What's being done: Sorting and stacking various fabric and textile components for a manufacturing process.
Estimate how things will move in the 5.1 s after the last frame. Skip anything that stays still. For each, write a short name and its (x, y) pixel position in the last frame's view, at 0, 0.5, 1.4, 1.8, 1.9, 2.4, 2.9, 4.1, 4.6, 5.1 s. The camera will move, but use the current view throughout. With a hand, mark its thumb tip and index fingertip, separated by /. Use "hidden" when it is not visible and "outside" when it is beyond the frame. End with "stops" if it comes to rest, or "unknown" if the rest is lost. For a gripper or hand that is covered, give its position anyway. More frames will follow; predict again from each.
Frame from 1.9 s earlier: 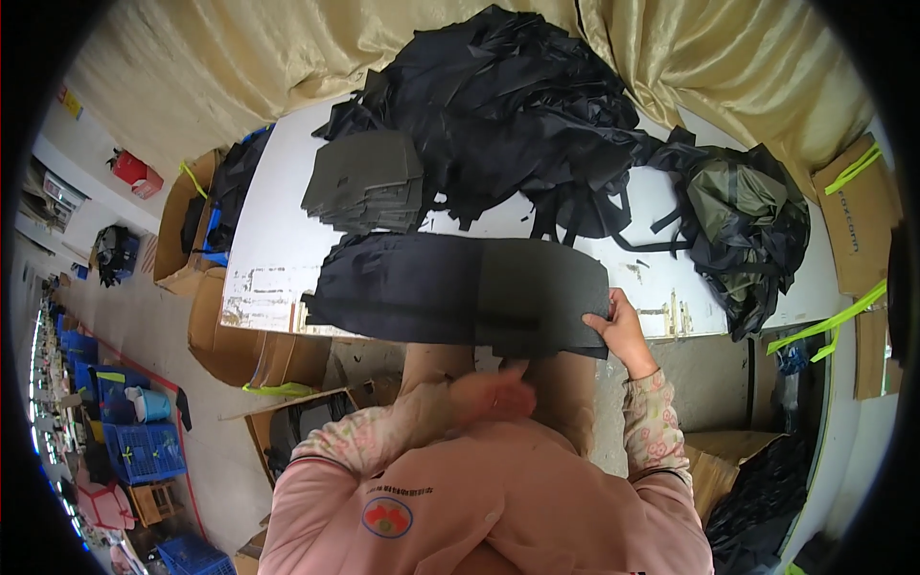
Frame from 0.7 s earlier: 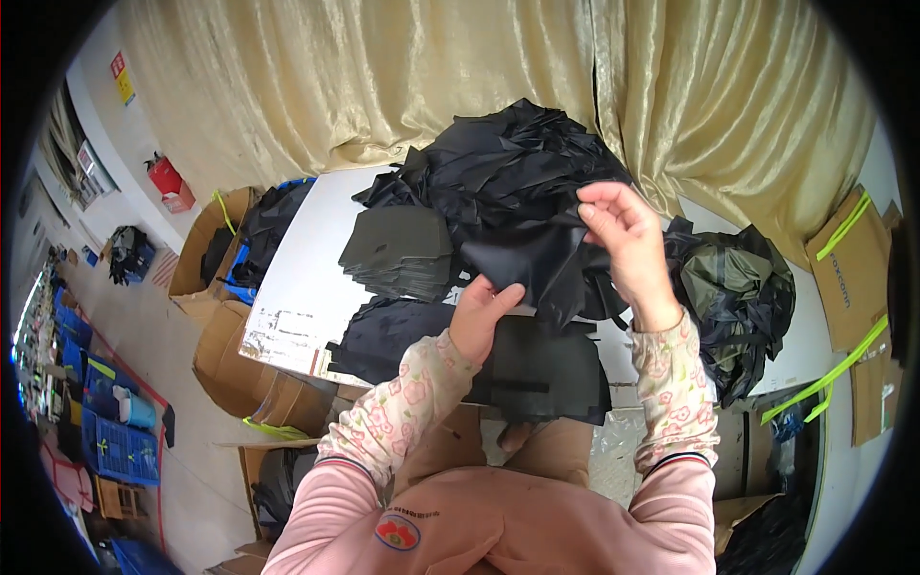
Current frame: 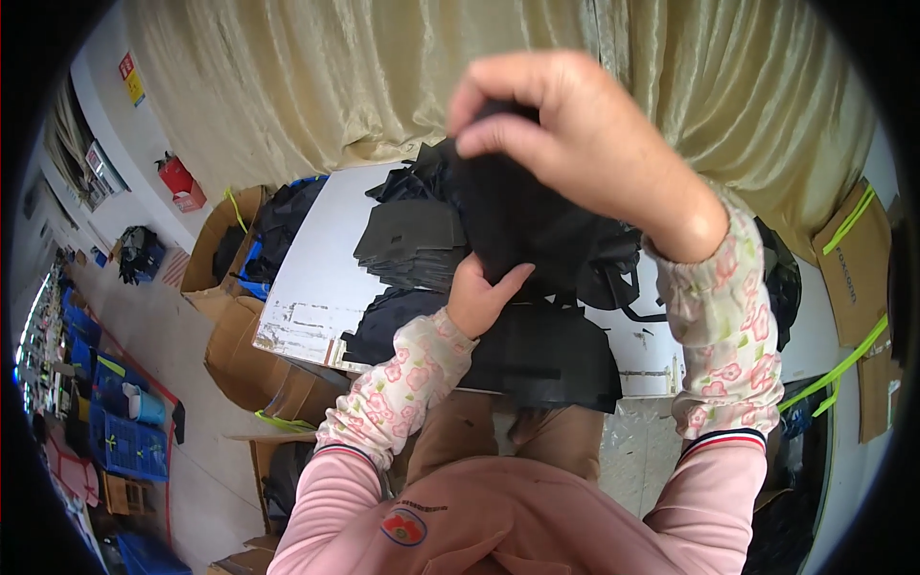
long black fabric piece with strap: (525, 208) (574, 222) (497, 347) (482, 350) (482, 349) (446, 343) stops
gray foam panel: (410, 229) (410, 229) (410, 229) (410, 229) (410, 229) (410, 229) (412, 231) (488, 268) (508, 318) (560, 352)
left hand: (527, 271)/(519, 247) (427, 290)/(416, 283) (387, 365)/(395, 353) (360, 347)/(363, 341) (349, 344)/(353, 340) (430, 315)/(456, 297) (399, 274)/(394, 245) (408, 309)/(449, 270) (337, 287)/(331, 263) (339, 334)/(331, 319)
right hand: (480, 139)/(475, 128) (676, 95)/(667, 65) (618, 388)/(606, 375) (557, 428)/(549, 382) (556, 427)/(548, 382) (464, 343)/(462, 303) (476, 332)/(473, 334) (552, 328)/(521, 287) (566, 335)/(561, 323) (604, 364)/(601, 358)

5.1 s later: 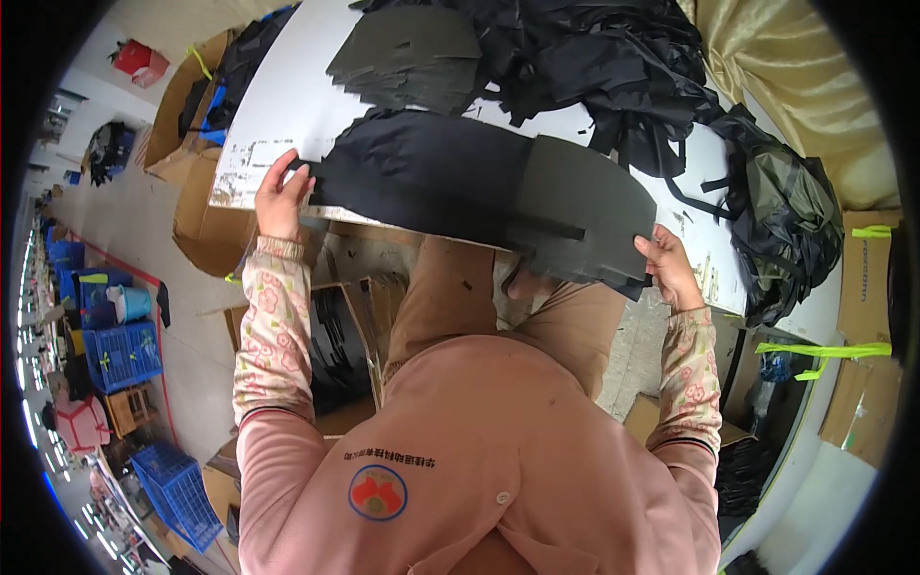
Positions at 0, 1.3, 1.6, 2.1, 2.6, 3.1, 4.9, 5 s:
gray foam panel: (585, 208) (558, 188) (556, 191) (557, 197) (591, 194) (575, 169) (577, 195) (573, 195)
left hand: (305, 171)/(295, 153) (531, 213)/(547, 206) (537, 217)/(550, 207) (542, 224)/(559, 212) (556, 224)/(579, 213) (524, 193)/(561, 190) (528, 204)/(548, 199) (504, 201)/(528, 195)
right hand: (638, 239)/(634, 230) (623, 231)/(628, 219) (621, 229)/(628, 222) (633, 235)/(636, 220) (672, 250)/(666, 239) (616, 248)/(605, 243) (667, 208)/(664, 191) (669, 211)/(666, 195)

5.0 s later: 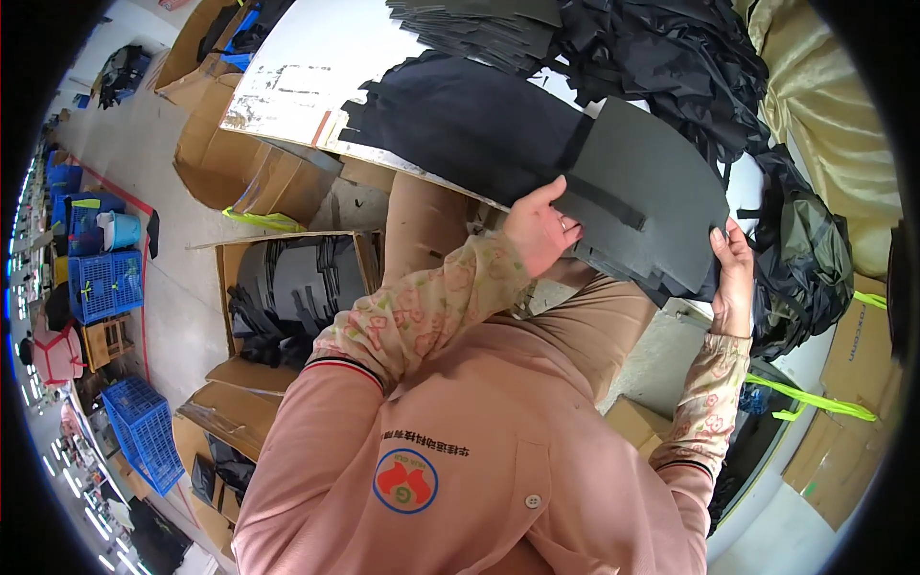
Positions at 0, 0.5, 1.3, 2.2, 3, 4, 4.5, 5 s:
gray foam panel: (643, 191) (627, 193) (629, 200) (621, 203) stops
left hand: (566, 179)/(588, 178) (542, 164)/(572, 168) (428, 95)/(446, 90) (385, 93)/(381, 78) (555, 234)/(575, 184) unknown
right hand: (715, 231)/(713, 214) (708, 237)/(704, 221) (700, 240)/(701, 223) (678, 232)/(680, 222) (686, 205)/(696, 196) (691, 148)/(704, 135) (702, 146)/(706, 139) (721, 118)/(719, 113)

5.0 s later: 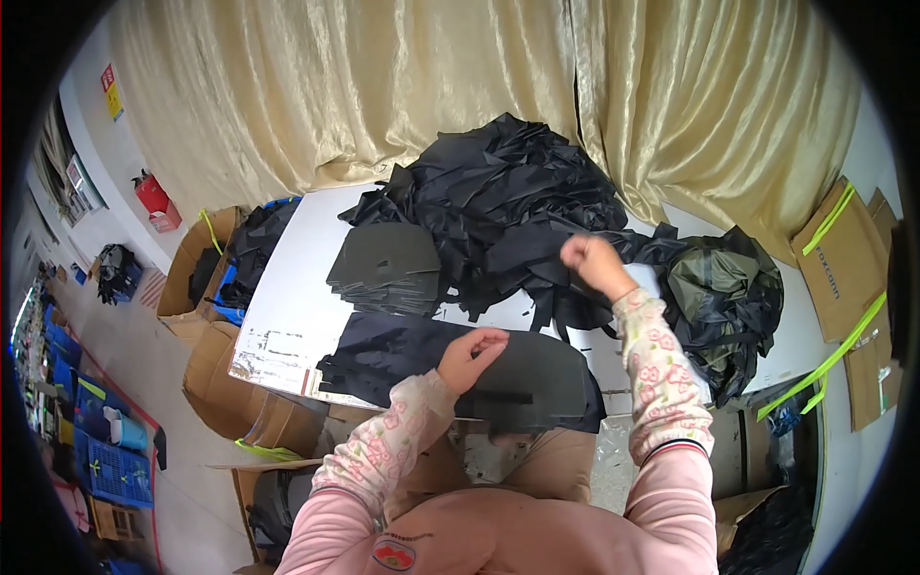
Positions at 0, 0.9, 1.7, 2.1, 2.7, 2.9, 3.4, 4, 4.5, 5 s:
long black fabric piece with strap: (539, 259) (524, 259) (480, 266) (490, 294) (476, 310) (487, 306) (460, 176) (465, 229) (481, 288) (472, 372)
left hand: (501, 351)/(507, 338) (475, 284)/(492, 277) (443, 299)/(436, 295) (468, 331)/(469, 327) (472, 336)/(443, 290) (503, 352)/(483, 299) (516, 293)/(510, 275) (475, 313)/(448, 283) (328, 325)/(328, 318) (365, 387)/(369, 378)
right hand: (574, 266)/(571, 264) (548, 217)/(539, 196) (554, 275)/(555, 251) (489, 289)/(466, 259) (501, 275)/(470, 261) (507, 260)/(459, 241) outside (472, 52)/(475, 50) (634, 277)/(627, 274) (603, 412)/(590, 406)

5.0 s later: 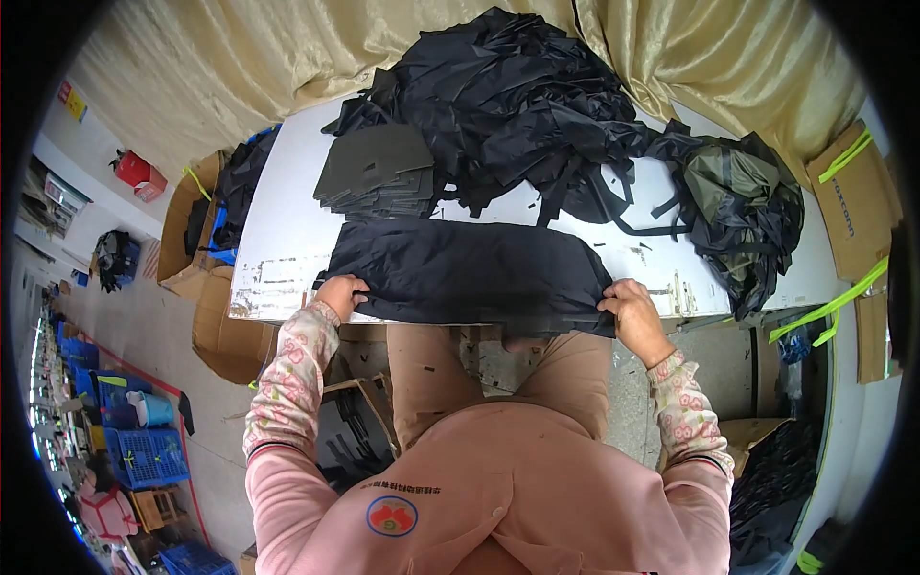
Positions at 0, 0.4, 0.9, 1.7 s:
long black fabric piece with strap: (474, 272) (462, 274) (440, 268) (451, 265)
left hand: (364, 301)/(367, 291) (339, 289)/(341, 291) (378, 248)/(365, 271) (352, 184)/(353, 162)
right hand: (618, 312)/(604, 305) (544, 358)/(528, 304) (477, 296)/(465, 232) (448, 239)/(447, 238)

